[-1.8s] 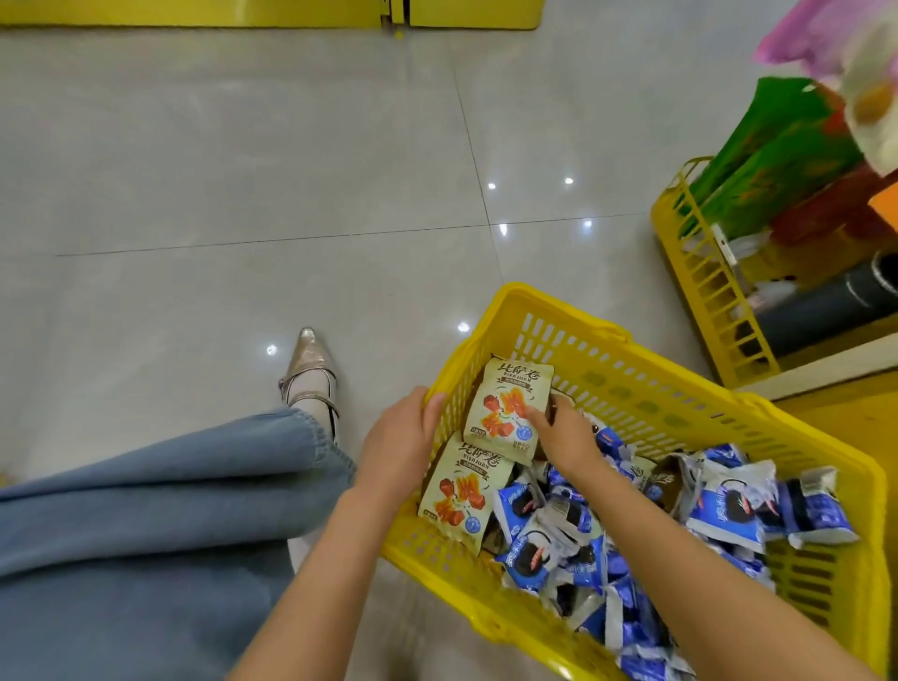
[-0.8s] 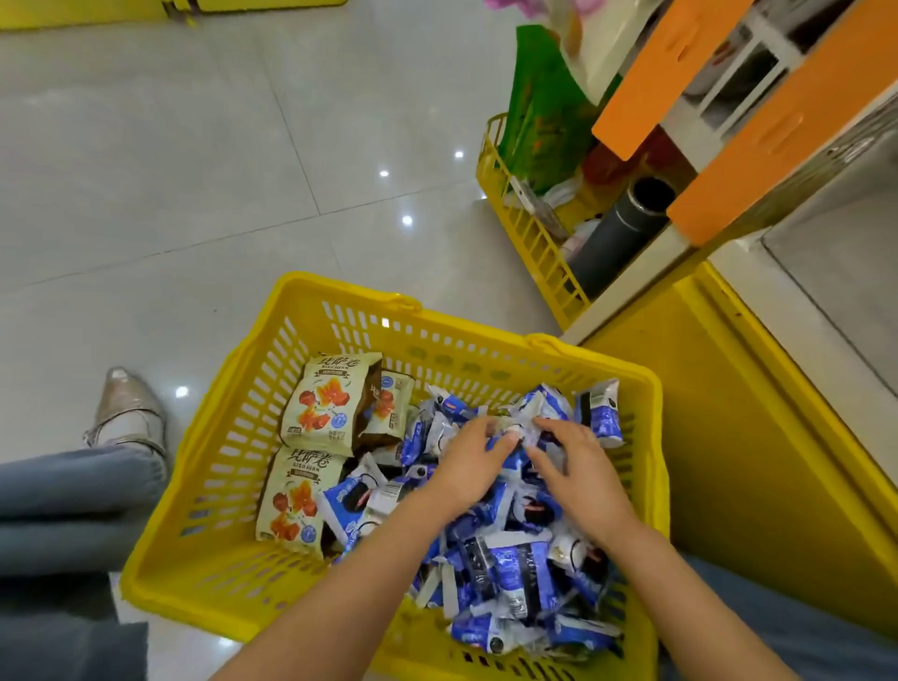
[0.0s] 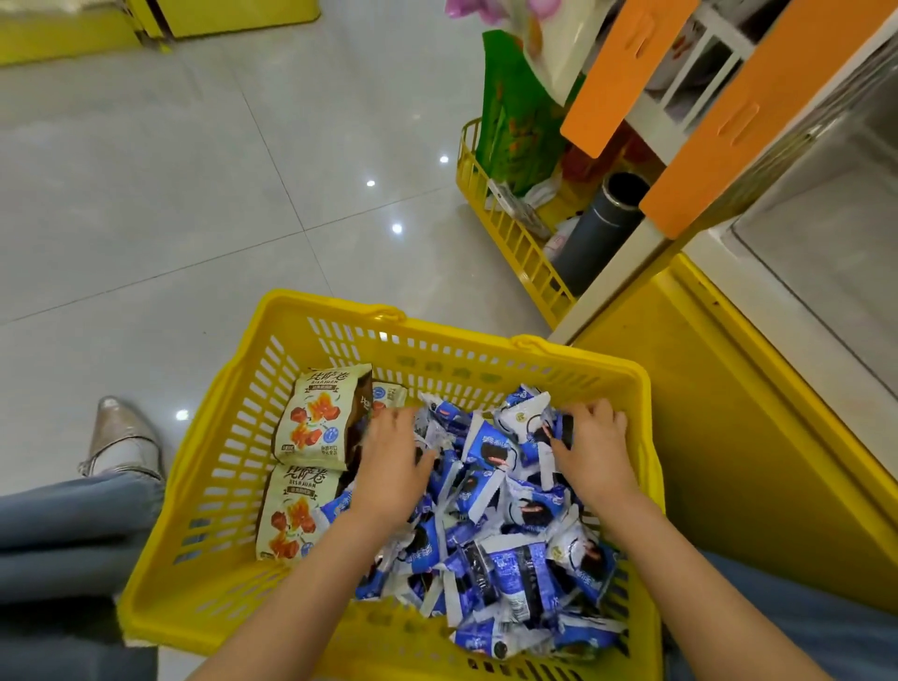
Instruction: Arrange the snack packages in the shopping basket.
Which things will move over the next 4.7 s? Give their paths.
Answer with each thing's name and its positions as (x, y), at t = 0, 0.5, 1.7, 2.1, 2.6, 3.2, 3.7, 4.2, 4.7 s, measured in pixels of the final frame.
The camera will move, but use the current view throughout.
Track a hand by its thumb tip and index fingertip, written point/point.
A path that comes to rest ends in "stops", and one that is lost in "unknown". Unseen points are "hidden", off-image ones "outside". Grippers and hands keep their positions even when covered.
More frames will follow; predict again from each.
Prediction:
cream and brown pizza roll snack bag: hidden hidden hidden (531, 423) (531, 423) (478, 423) (305, 491) (279, 513) (279, 513)
left hand: (434, 439)/(413, 397) (503, 506)/(504, 522) (514, 440)/(517, 423) (517, 433)/(514, 449) (538, 442)/(526, 451) (459, 427)/(431, 382) (193, 477)/(192, 461) (195, 473)/(194, 492) (191, 476)/(193, 495)
right hand: (553, 436)/(566, 402) (527, 460)/(535, 452) (545, 423)/(555, 399) (544, 412)/(546, 421) (548, 472)/(538, 465) (484, 450)/(502, 411) (299, 485)/(335, 470) (321, 515)/(344, 470) (347, 559)/(364, 499)

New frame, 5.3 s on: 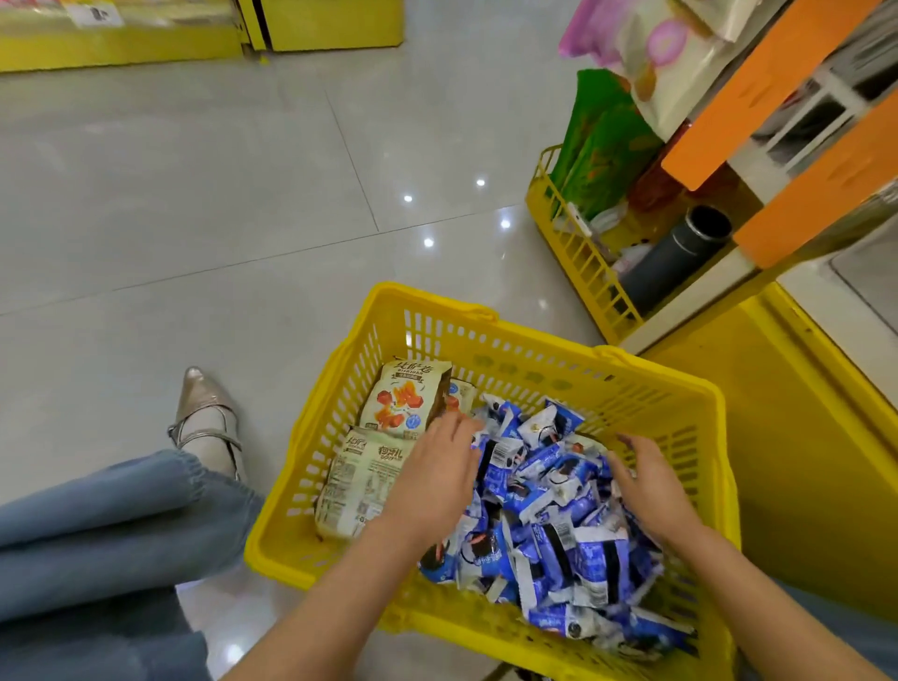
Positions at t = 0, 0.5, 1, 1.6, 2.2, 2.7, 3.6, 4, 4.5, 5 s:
cream and brown pizza roll snack bag: hidden hidden hidden (556, 425) (447, 385) (400, 379) stops
cream and brown pizza roll snack bag: hidden hidden hidden (527, 508) (527, 508) (527, 508) (524, 507) (518, 506) (517, 437) (362, 500)
left hand: (477, 438)/(485, 412) (531, 421)/(522, 402) (527, 418)/(522, 427) (536, 402)/(510, 384) (318, 399)/(311, 386) (324, 402)/(317, 417) (323, 405)/(319, 407) (323, 402)/(316, 402) (321, 405)/(319, 417) (303, 428)/(311, 445)
right hand: (602, 454)/(615, 434) (579, 445)/(586, 436) (582, 436)/(587, 431) (595, 400)/(597, 406) (465, 362)/(463, 380) (440, 389)/(452, 373) (524, 486)/(524, 469) (508, 515)/(533, 514) (531, 415)/(542, 418) (354, 433)/(360, 435)

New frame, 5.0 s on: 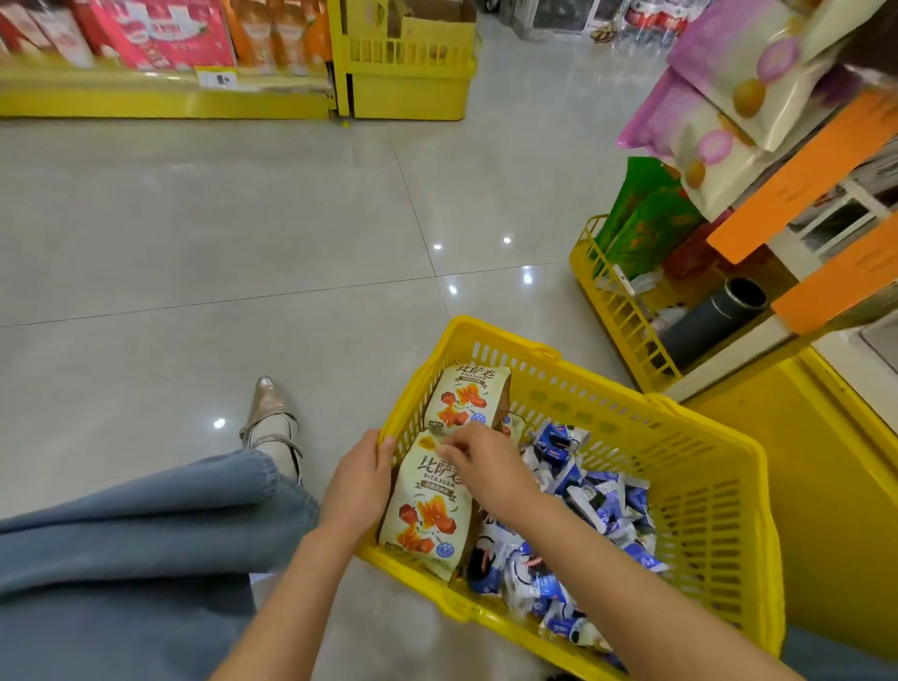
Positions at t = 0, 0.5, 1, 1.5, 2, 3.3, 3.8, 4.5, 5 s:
cream and brown pizza roll snack bag: hidden hidden (690, 595) (690, 595) (690, 595) (690, 595) (690, 595) (649, 601) (678, 614)
blue and white cookie packet: hidden hidden hidden hidden hidden hidden hidden (566, 484) (556, 465)
blue and white cookie packet: hidden hidden hidden (558, 493) (563, 510) hidden hidden hidden hidden
left hand: (391, 433)/(393, 450) (580, 567)/(580, 550) (601, 612)/(597, 592) (562, 477)/(535, 454) (562, 503)/(558, 497) (552, 577)/(533, 542) (555, 579)/(548, 548) (572, 473)/(554, 447) (559, 460)/(542, 434)
right hand: (436, 441)/(437, 446) (619, 617)/(614, 550) (652, 586)/(644, 540) (656, 536)/(649, 527) (634, 563)/(622, 543) (567, 579)/(607, 540) (604, 584)/(610, 564) (645, 572)/(641, 537) (672, 555)/(654, 548)

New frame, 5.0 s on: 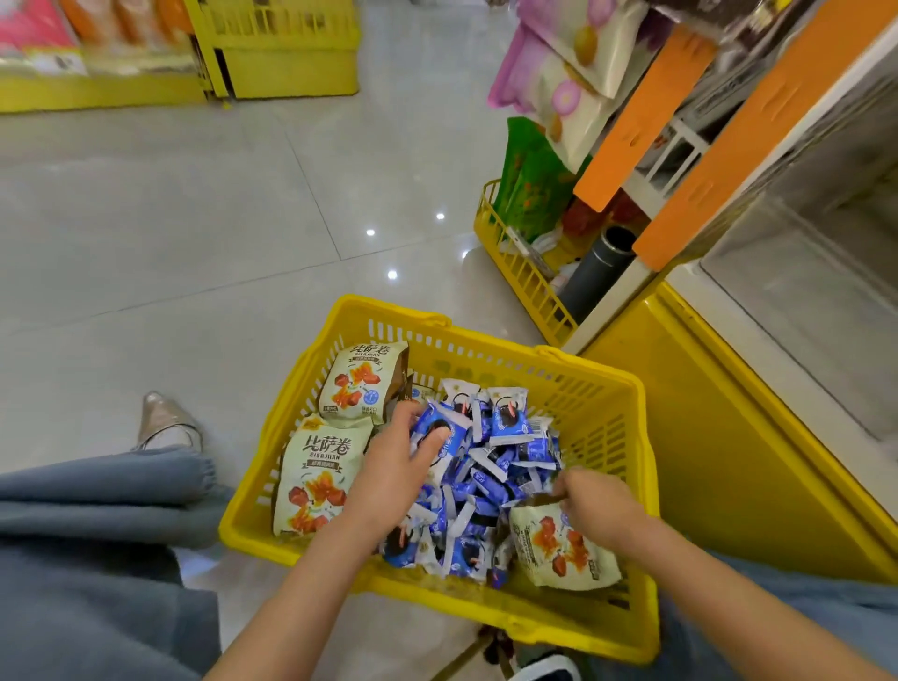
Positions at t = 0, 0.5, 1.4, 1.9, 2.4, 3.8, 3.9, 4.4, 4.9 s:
cream and brown pizza roll snack bag: (560, 545) (365, 428) (307, 470) stops
blue and white cookie packet: (441, 428) (281, 382) (516, 526) hidden hidden hidden hidden hidden hidden
handful of blue cookie packets: hidden hidden (478, 414) (488, 405) (505, 412) (503, 419) (506, 416) hidden hidden
left hand: (441, 423)/(428, 401) (273, 363)/(255, 353) (442, 503)/(435, 470) (467, 419)/(436, 386) (496, 418)/(469, 401) (492, 427)/(481, 420) (491, 428)/(488, 431) (523, 542)/(515, 544) (463, 456)/(466, 447)
right hand: (567, 492)/(554, 490) (411, 432)/(417, 431) (515, 510)/(528, 493) (518, 425)/(550, 402) (502, 432)/(512, 414) (494, 439)/(507, 415) (498, 433)/(508, 411) (522, 521)/(522, 493) (507, 459)/(499, 450)

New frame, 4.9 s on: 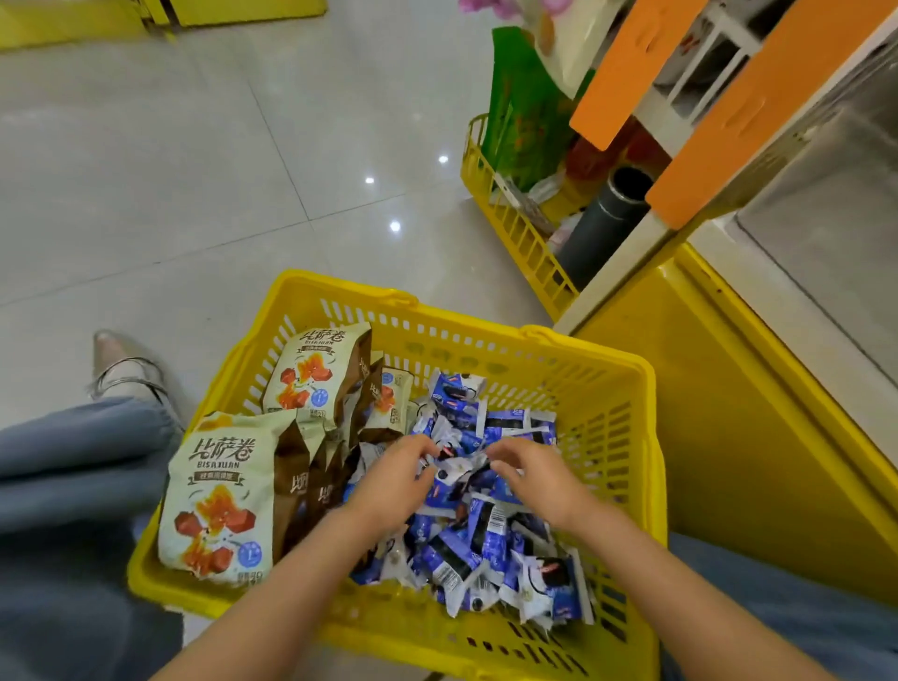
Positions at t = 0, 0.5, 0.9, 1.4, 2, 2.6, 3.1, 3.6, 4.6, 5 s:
cream and brown pizza roll snack bag: hidden hidden (441, 501) (441, 501) (441, 501) (447, 505) (447, 470) (434, 420) (307, 341) (307, 341)
left hand: (437, 457)/(441, 445) (419, 513)/(405, 460) (413, 500)/(410, 481) (418, 526)/(415, 497) (416, 532)/(415, 500) (406, 538)/(407, 506) (413, 513)/(403, 500) (414, 412)/(387, 374) (167, 371)/(181, 348) (439, 493)/(434, 459)
right hand: (488, 459)/(481, 447) (428, 510)/(428, 462) (486, 434)/(487, 413) (416, 457)/(400, 456) (434, 463)/(409, 457) (439, 493)/(439, 473) (464, 453)/(482, 463) (484, 393)/(476, 397) (378, 371)/(386, 343) (472, 600)/(518, 496)

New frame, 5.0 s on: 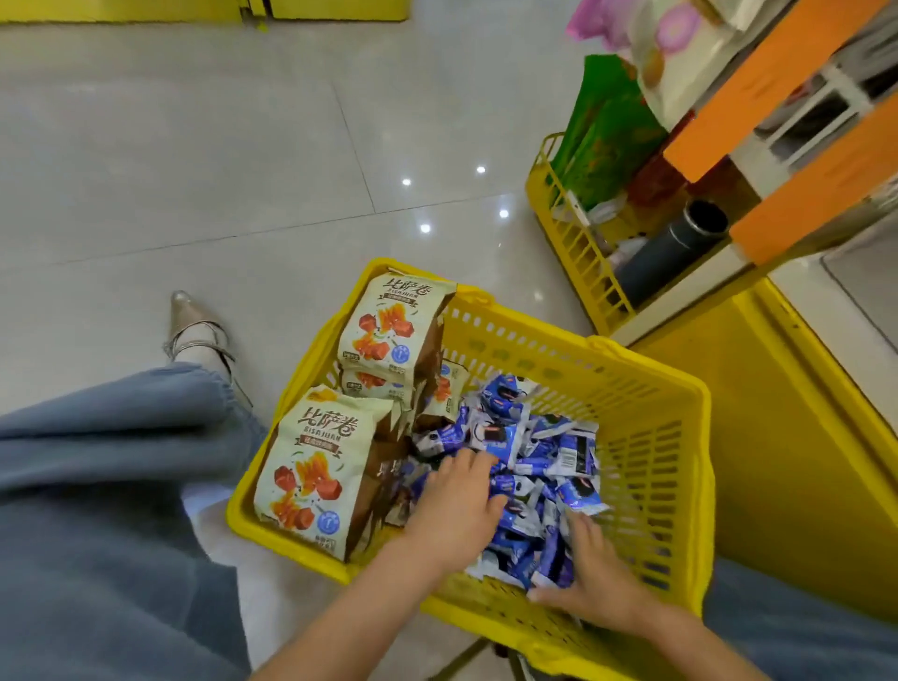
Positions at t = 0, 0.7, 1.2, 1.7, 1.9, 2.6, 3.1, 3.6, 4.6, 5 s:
blue and white cookie packet: hidden hidden hidden (527, 429) (551, 436) hidden hidden hidden hidden hidden
handful of blue cookie packets: hidden hidden hidden hidden hidden (477, 515) (480, 505) (513, 485) hidden hidden
blue and white cookie packet: hidden hidden hidden hidden hidden hidden hidden hidden (451, 512) (504, 454)
blue and white cookie packet: hidden hidden hidden hidden hidden hidden hidden hidden (550, 573) (585, 477)
left hand: (503, 483)/(497, 451) (508, 503)/(469, 450) (490, 481)/(480, 455) (533, 417)/(531, 409) (554, 417)/(559, 415) (453, 503)/(446, 507) (466, 502)/(450, 487) (505, 460)/(511, 457) (445, 531)/(433, 527) (492, 444)/(486, 451)
right hand: (519, 588)/(563, 499) (547, 430)/(574, 409) (526, 494)/(552, 459) (527, 455)/(534, 421) (543, 444)/(561, 405) (501, 533)/(501, 517) (490, 526)/(509, 483) (504, 492)/(530, 441) (544, 579)/(539, 544) (586, 456)/(595, 431)

